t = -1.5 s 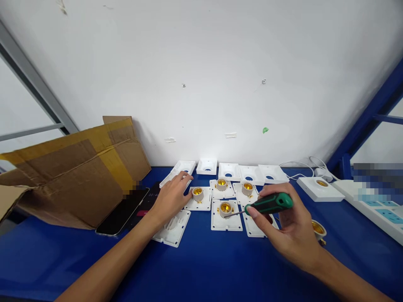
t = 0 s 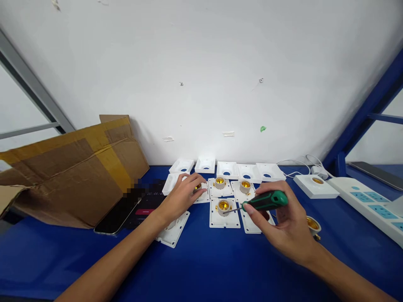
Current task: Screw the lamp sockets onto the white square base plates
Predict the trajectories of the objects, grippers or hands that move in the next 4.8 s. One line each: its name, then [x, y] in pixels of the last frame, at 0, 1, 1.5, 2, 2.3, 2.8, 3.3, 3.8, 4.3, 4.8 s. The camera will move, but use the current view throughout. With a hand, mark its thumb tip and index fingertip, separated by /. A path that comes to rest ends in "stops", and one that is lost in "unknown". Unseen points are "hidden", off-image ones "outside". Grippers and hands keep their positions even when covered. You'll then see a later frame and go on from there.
green and black screwdriver: [259, 202] [288, 162] [308, 188] [316, 212] [310, 211] [263, 186] [212, 214] [230, 213] [227, 231] [221, 229]
white square base plate: [173, 228] [181, 240] [186, 237] [192, 235] [193, 220] [212, 226] [206, 228] [207, 232] [206, 237] [204, 232]
ceramic lamp socket with brass insert: [312, 226] [312, 226] [312, 226] [307, 224] [304, 221] [249, 191] [206, 217] [220, 216] [216, 227] [209, 227]
white base plate with fitted socket: [224, 211] [224, 211] [224, 211] [224, 211] [224, 211] [236, 213] stops
left hand: [206, 189]/[208, 184] [181, 262]/[192, 226] unknown
right hand: [246, 208]/[255, 197] [281, 156]/[287, 158] [303, 213]/[302, 197] [314, 232]/[304, 214] [308, 222]/[311, 209] [252, 200]/[248, 188] [214, 222]/[208, 211] [221, 226]/[224, 217] [220, 244]/[221, 225] [207, 235]/[218, 227]

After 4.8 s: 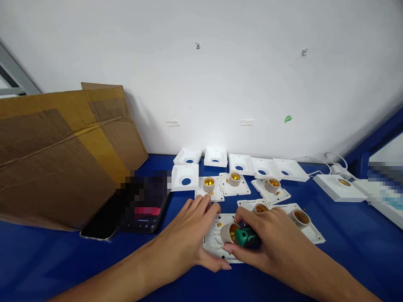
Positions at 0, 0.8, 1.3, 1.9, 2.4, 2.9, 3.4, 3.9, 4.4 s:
green and black screwdriver: [246, 237] [235, 234] [259, 217] [314, 197] [319, 192] [314, 198] [317, 197] [297, 238] [307, 240]
white square base plate: [222, 238] [226, 241] [226, 238] [224, 239] [225, 236] [219, 239] [213, 240] [218, 246] [219, 244]
ceramic lamp socket with brass insert: [230, 234] [226, 235] [224, 233] [221, 230] [221, 231] [217, 230] [211, 234] [217, 238] hidden
left hand: [227, 277]/[221, 222] [235, 275]/[222, 227] [231, 271]/[223, 218] [221, 239]/[235, 228] [220, 232]/[235, 228] [224, 239]/[231, 226] [222, 237]/[223, 222] [222, 250]/[229, 224] [242, 253]/[249, 252]
right hand: [228, 244]/[240, 234] [222, 240]/[234, 233] [233, 220]/[245, 214] [303, 209]/[302, 210] [306, 199]/[303, 201] [305, 208]/[306, 210] [307, 205]/[307, 211] [294, 248]/[278, 242] [288, 244]/[283, 241]

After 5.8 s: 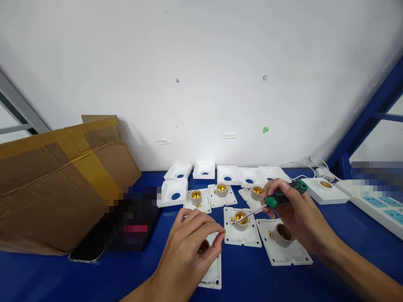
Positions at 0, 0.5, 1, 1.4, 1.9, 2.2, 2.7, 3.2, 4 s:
green and black screwdriver: [277, 198] [270, 206] [270, 207] [277, 216] [287, 197] [289, 191] [256, 184] [254, 212] [246, 231]
white square base plate: [204, 260] [204, 260] [204, 260] [204, 260] [204, 260] [200, 258] [210, 273] [213, 280] [213, 280]
ceramic lamp socket with brass insert: [203, 248] [203, 248] [203, 248] [203, 248] [203, 248] [201, 250] [206, 270] stops
small metal screw: [224, 232] [223, 235] [223, 234] [221, 235] [238, 226] [240, 223] [213, 213] [208, 256] [204, 259]
left hand: [220, 228]/[225, 237] [220, 231]/[226, 238] [218, 231]/[225, 239] [218, 230]/[224, 239] [214, 281]/[218, 235] [201, 274]/[206, 253] outside/[212, 272] [217, 298]/[208, 273] [219, 300]/[210, 272]
right hand: [276, 179]/[271, 198] [267, 190]/[260, 206] [266, 193]/[261, 208] [270, 210]/[263, 218] [285, 177]/[278, 198] [288, 169]/[283, 190] [251, 167]/[255, 181] [235, 203]/[245, 211] [220, 229]/[233, 236]

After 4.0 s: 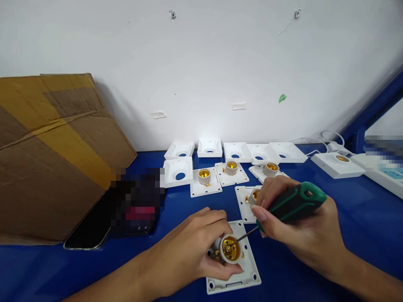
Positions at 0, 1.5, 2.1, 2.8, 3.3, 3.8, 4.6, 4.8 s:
green and black screwdriver: [283, 210] [285, 225] [280, 227] [290, 226] [285, 223] [281, 225] [240, 211] [241, 220]
white square base plate: [232, 258] [232, 265] [227, 271] [230, 266] [230, 265] [232, 264] [244, 285] [248, 289]
ceramic lamp socket with brass insert: [229, 249] [230, 254] [227, 258] [230, 255] [230, 254] [231, 253] [238, 264] [241, 266]
small metal screw: [233, 244] [230, 248] [227, 256] [229, 251] [230, 250] [230, 251] hidden hidden
left hand: [240, 275]/[228, 250] [246, 281]/[235, 251] [252, 293]/[231, 256] [247, 283]/[235, 253] [246, 282]/[235, 253] [245, 279]/[239, 250] [233, 236]/[226, 253] [237, 241]/[232, 253]
right hand: [246, 208]/[265, 215] [242, 223]/[260, 231] [241, 224]/[258, 232] [246, 223]/[264, 230] [242, 222]/[260, 229] [238, 226]/[258, 233] [217, 230]/[249, 231] [214, 239]/[248, 238]

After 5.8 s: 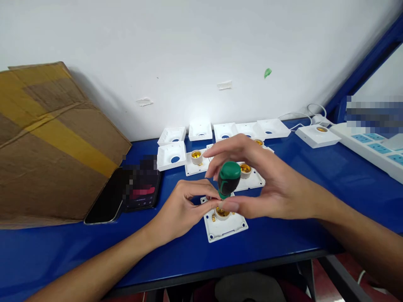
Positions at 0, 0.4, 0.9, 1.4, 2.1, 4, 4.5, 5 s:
green and black screwdriver: [228, 181] [232, 181] [233, 181] [235, 177] [225, 188] [226, 200] [226, 198] [226, 194]
left hand: [226, 202]/[222, 214] [226, 202]/[226, 210] [226, 202]/[230, 208] [231, 210]/[227, 206] [229, 212]/[229, 208] unknown
right hand: [219, 211]/[203, 163] [222, 199]/[219, 182] [222, 201]/[211, 180] [223, 192]/[213, 172] [226, 192]/[196, 180] [214, 216]/[190, 194] [214, 218]/[192, 197] [216, 216]/[196, 195]

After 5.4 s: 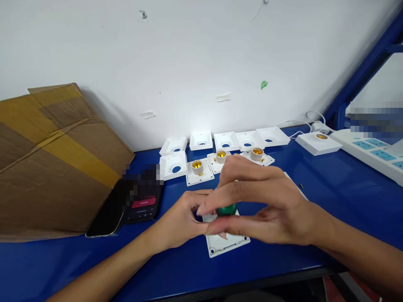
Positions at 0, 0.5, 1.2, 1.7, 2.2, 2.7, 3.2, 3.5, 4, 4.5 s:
green and black screwdriver: [226, 209] [300, 168] [270, 185] [264, 182] stops
small metal screw: [302, 186] [302, 186] [302, 186] [302, 186] [302, 185] [237, 210] [215, 222] hidden hidden hidden
left hand: [233, 232]/[225, 221] [227, 242]/[237, 216] [226, 234]/[230, 221] [229, 233]/[229, 219] [231, 236]/[230, 219] [235, 247]/[231, 218] [237, 253]/[230, 218] [236, 253]/[232, 217] [235, 247]/[230, 219] [234, 245]/[228, 221]
right hand: [209, 228]/[203, 213] [263, 139]/[264, 146] [253, 160]/[255, 164] [291, 165]/[290, 166] [297, 181]/[302, 185] [248, 214]/[240, 211] [225, 227]/[222, 238] [226, 228]/[224, 237] [278, 189]/[276, 190] [266, 175]/[263, 161]

